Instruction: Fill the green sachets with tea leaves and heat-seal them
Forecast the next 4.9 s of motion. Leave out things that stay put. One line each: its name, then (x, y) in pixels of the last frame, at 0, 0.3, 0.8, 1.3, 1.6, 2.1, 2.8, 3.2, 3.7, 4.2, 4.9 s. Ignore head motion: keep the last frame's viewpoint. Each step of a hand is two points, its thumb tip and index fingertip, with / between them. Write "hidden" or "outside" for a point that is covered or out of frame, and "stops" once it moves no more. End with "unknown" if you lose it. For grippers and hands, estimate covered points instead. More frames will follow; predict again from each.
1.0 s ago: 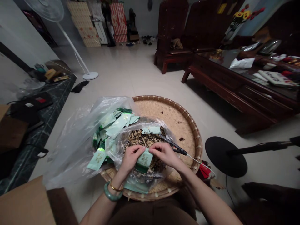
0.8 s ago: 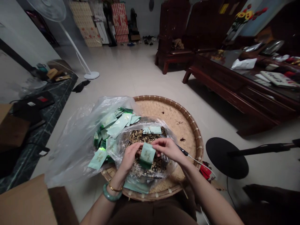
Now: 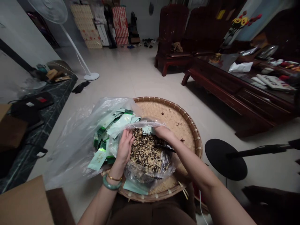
green foil sachet: (148, 132) (146, 132) (145, 145) (144, 149) (139, 147) (146, 147) (147, 149) (145, 150) (139, 147) stops
left hand: (131, 133)/(128, 125) (132, 133)/(129, 126) (146, 148)/(145, 138) (144, 148)/(144, 136) (139, 148)/(140, 143) (141, 148)/(142, 146) (141, 152)/(142, 139) (143, 154)/(147, 143) (140, 151)/(137, 141) stops

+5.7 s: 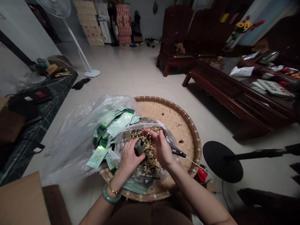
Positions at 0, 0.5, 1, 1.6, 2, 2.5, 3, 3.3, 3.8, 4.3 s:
left hand: (142, 151)/(140, 138) (141, 151)/(139, 139) (139, 154)/(138, 141) (139, 152)/(137, 140) (140, 150)/(139, 138) (140, 151)/(137, 137) (140, 153)/(135, 136) (141, 154)/(136, 136) (143, 151)/(135, 133) (143, 152)/(142, 143)
right hand: (160, 129)/(145, 131) (159, 133)/(149, 131) (133, 135)/(131, 127) (141, 134)/(136, 131) (150, 135)/(147, 130) (146, 146)/(133, 141) (142, 153)/(134, 143) (144, 151)/(139, 145) (143, 152)/(137, 152) (148, 149)/(144, 147)

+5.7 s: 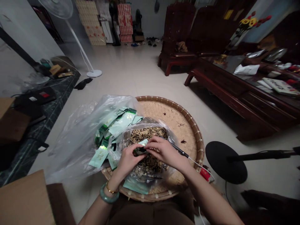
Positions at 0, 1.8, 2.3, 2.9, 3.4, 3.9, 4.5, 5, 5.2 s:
green foil sachet: (140, 151) (145, 151) (149, 150) (148, 153) (146, 160) (146, 152) (149, 150) (144, 157) (143, 154)
right hand: (148, 150)/(144, 150) (146, 149)/(144, 145) (148, 151)/(148, 147) (151, 149)/(150, 148) (146, 147)/(147, 148) (148, 141)/(150, 143) (151, 138)/(153, 141) (144, 145)/(146, 147) (156, 143)/(155, 136)

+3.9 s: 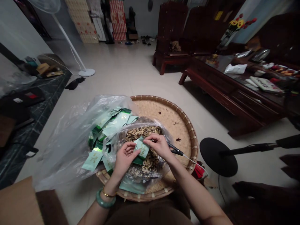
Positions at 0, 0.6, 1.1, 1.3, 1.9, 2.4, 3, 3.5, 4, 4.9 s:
black handheld heat sealer: (174, 149) (174, 149) (174, 149) (172, 147) (164, 140) (148, 149) (149, 148) (156, 143) (151, 145) (170, 148)
green foil sachet: (141, 152) (144, 150) (139, 158) (138, 155) (138, 155) (140, 158) (142, 159) (142, 156) stops
left hand: (139, 151)/(135, 146) (138, 155)/(135, 148) (147, 156)/(144, 150) (145, 154)/(144, 150) (146, 157)/(143, 152) (148, 160)/(146, 154) (148, 160)/(146, 156) (149, 159)/(146, 155) (149, 159)/(147, 155) (148, 157)/(146, 150)
right hand: (143, 141)/(144, 143) (145, 138)/(148, 140) (139, 145)/(141, 147) (151, 142)/(150, 135) (162, 148)/(159, 136) (148, 154)/(142, 148) (149, 152)/(144, 146) (153, 149)/(148, 141) (150, 152)/(147, 144) (147, 147)/(148, 147)

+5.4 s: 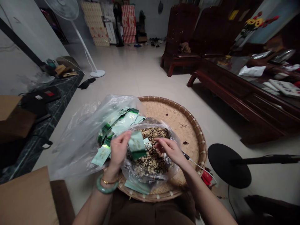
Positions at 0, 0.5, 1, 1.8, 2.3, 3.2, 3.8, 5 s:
green foil sachet: (137, 145) (120, 119) hidden hidden hidden hidden hidden hidden
green foil sachet: (146, 144) (137, 150) (139, 150) (149, 152) (149, 153) (148, 155) (148, 154) (137, 141)
left hand: (131, 133)/(132, 131) (122, 124)/(127, 118) (115, 124)/(121, 115) (149, 152)/(147, 144) (148, 154)/(147, 144) (142, 154)/(145, 151) (144, 159)/(149, 147) (139, 144)/(137, 138)
right hand: (157, 142)/(151, 144) (144, 148)/(142, 136) (149, 146)/(143, 146) (157, 145)/(155, 137) (155, 145)/(153, 138) (147, 156)/(147, 155) (152, 152)/(148, 158) unknown

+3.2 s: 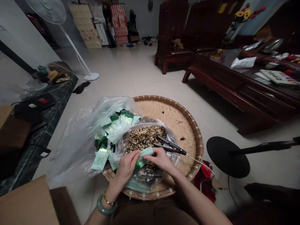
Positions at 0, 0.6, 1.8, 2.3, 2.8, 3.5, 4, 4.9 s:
green foil sachet: (145, 154) (145, 154) (134, 141) (129, 145) (130, 145) (132, 148) (131, 150) (130, 150)
left hand: (138, 154)/(142, 151) (141, 159)/(145, 146) (135, 144)/(133, 138) (132, 148)/(129, 140) (132, 149)/(128, 141) (139, 150)/(128, 137) (127, 149)/(133, 146) (129, 147)/(134, 141)
right hand: (144, 156)/(144, 154) (148, 151)/(144, 158) unknown

